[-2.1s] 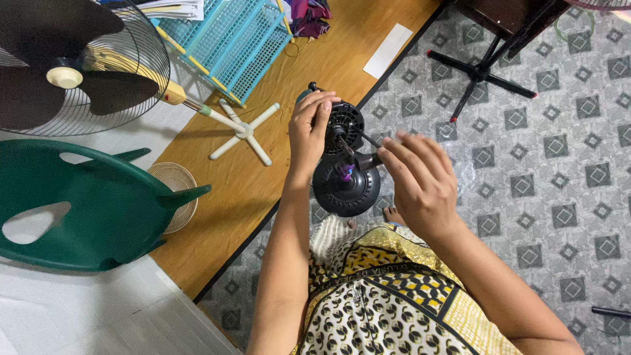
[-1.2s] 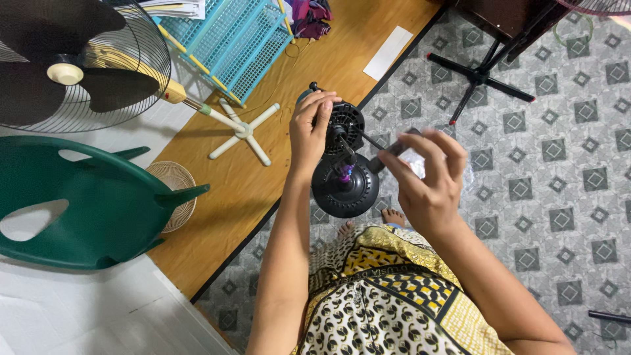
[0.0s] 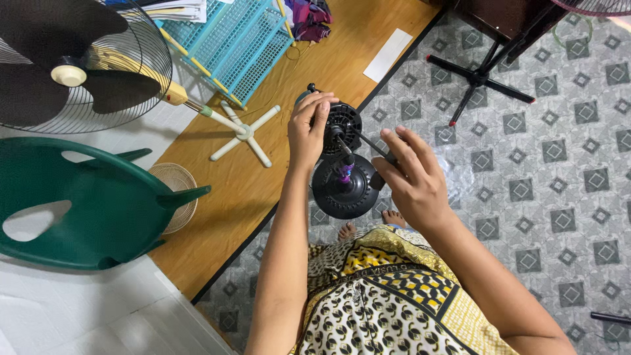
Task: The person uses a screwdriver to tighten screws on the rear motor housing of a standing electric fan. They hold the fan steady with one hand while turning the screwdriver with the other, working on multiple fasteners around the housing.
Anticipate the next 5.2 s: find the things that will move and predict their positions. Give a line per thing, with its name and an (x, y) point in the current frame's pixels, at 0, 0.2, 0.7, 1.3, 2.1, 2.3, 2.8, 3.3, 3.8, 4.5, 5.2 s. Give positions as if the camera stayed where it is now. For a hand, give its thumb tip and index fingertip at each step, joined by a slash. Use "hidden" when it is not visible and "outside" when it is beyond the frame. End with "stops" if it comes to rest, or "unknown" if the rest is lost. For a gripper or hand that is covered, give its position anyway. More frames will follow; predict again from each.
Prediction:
black T-handle screwdriver: (383, 154) (393, 153) (395, 156) (353, 139) (356, 135) (360, 138) (358, 143) (372, 141) (408, 164) (381, 159) (387, 164)
left hand: (326, 102)/(335, 102) (328, 102)/(335, 102) (327, 103)/(335, 102) (327, 105)/(334, 103) (328, 107)/(336, 105) (327, 109)/(335, 110) (331, 114)/(338, 113) (330, 113)/(337, 113) stops
right hand: (388, 167)/(377, 161) (407, 155)/(406, 151) (392, 154)/(397, 143) (352, 147)/(354, 129) (351, 133)/(359, 130) (352, 142)/(361, 133) (353, 146)/(364, 142) (362, 143)/(374, 141) (409, 171)/(419, 173) (388, 168)/(385, 159) (390, 165)/(394, 153)

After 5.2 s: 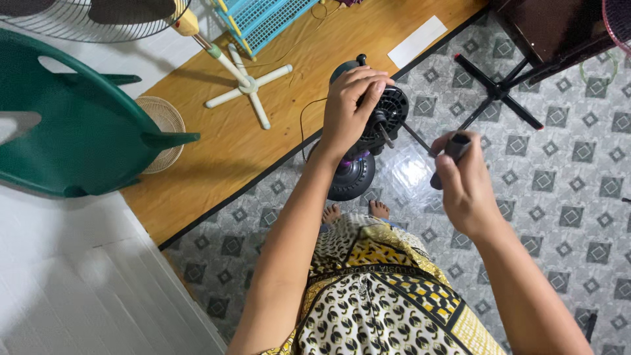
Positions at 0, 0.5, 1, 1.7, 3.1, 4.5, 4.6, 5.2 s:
black T-handle screwdriver: (433, 153) (430, 147) (430, 141) (433, 144) (435, 139) (432, 140) (430, 141) (423, 137)
right hand: (438, 155)/(442, 143) (436, 176)/(436, 148) (447, 160)/(456, 147) (426, 168)/(436, 152) (449, 158)/(439, 143) (454, 153)/(442, 143) (454, 157)/(433, 147) (444, 160)/(437, 160)

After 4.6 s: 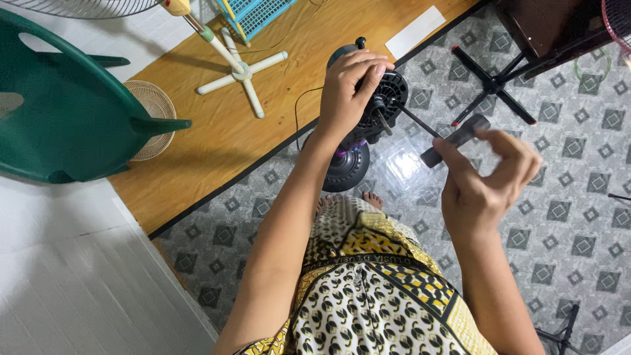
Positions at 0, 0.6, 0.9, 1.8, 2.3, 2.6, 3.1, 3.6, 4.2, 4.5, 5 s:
black T-handle screwdriver: (436, 135) (428, 130) (437, 133) (430, 135) (448, 144) (472, 128) (448, 141) (436, 142) (429, 142) (430, 135) (429, 137)
left hand: (383, 65)/(387, 66) (383, 64)/(388, 64) (382, 64)/(386, 65) (382, 63)/(387, 64) (383, 64)/(388, 64) (384, 78)/(382, 64) (374, 156)/(362, 122) (363, 157)/(361, 148) (365, 140)/(363, 138) (371, 138)/(369, 135) (372, 138)/(372, 134)
right hand: (459, 153)/(439, 141) (448, 156)/(441, 156) (453, 144)/(446, 136) (450, 151)/(452, 150) (452, 123)/(468, 125) (490, 112)/(503, 114) (456, 137)/(473, 132) (444, 141)/(464, 134) (446, 148)/(454, 160) (442, 136)/(455, 143) (441, 139)/(454, 138)

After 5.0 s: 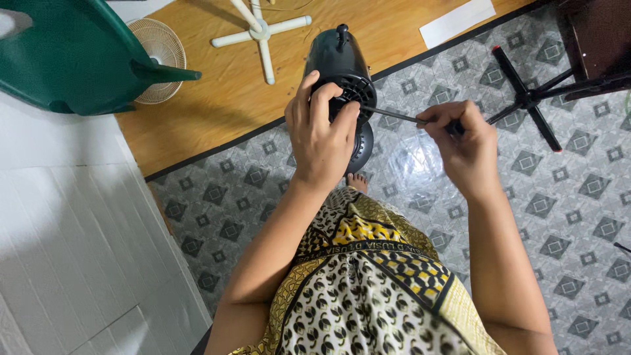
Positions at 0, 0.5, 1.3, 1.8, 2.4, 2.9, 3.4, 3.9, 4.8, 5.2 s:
black T-handle screwdriver: (417, 120) (396, 157) (393, 151) (387, 145) (407, 145) (406, 146) (393, 134) (408, 137) (400, 142) (398, 146)
left hand: (355, 111)/(355, 107) (355, 114)/(355, 108) (361, 104)/(357, 100) (359, 101)/(357, 96) (355, 97)/(356, 83) (351, 98)/(356, 85) (356, 99)/(356, 90) stops
right hand: (429, 125)/(442, 126) (403, 169)/(406, 173) (396, 157)/(403, 165) (391, 159)/(400, 148) (405, 153)/(418, 142) (418, 166)/(417, 143) (414, 151)/(419, 138) (421, 165)/(409, 149) (415, 161)/(405, 148) (398, 158)/(402, 157)

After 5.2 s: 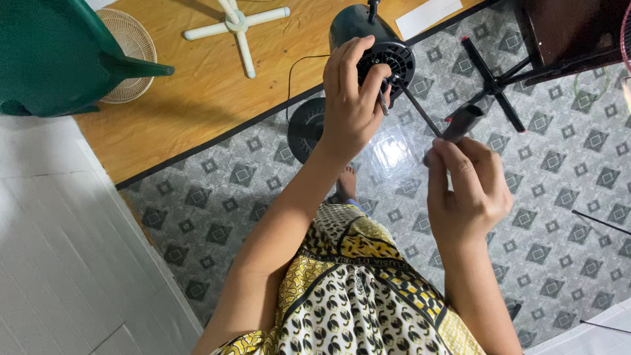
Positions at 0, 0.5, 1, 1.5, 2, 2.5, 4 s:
right hand: (436, 146)/(444, 144) (454, 148)/(447, 135) (443, 148)/(446, 146) (450, 149)/(445, 134) (445, 147)/(446, 144) (452, 165)/(441, 142) (443, 153)/(435, 146)

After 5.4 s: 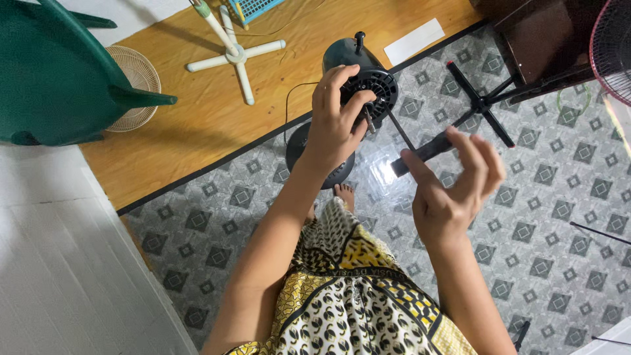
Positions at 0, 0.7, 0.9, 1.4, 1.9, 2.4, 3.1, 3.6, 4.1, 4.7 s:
black T-handle screwdriver: (410, 146) (420, 143) (412, 137) (416, 137) (413, 138) (413, 139) (418, 140) (408, 131) stops
right hand: (428, 168)/(407, 155) (420, 166)/(422, 154) (431, 160)/(429, 160) (433, 165)/(424, 145) (425, 166)/(420, 162) (428, 159)/(421, 142) (429, 166)/(420, 150) (436, 154)/(431, 132) (441, 162)/(423, 135) (429, 157)/(422, 150)

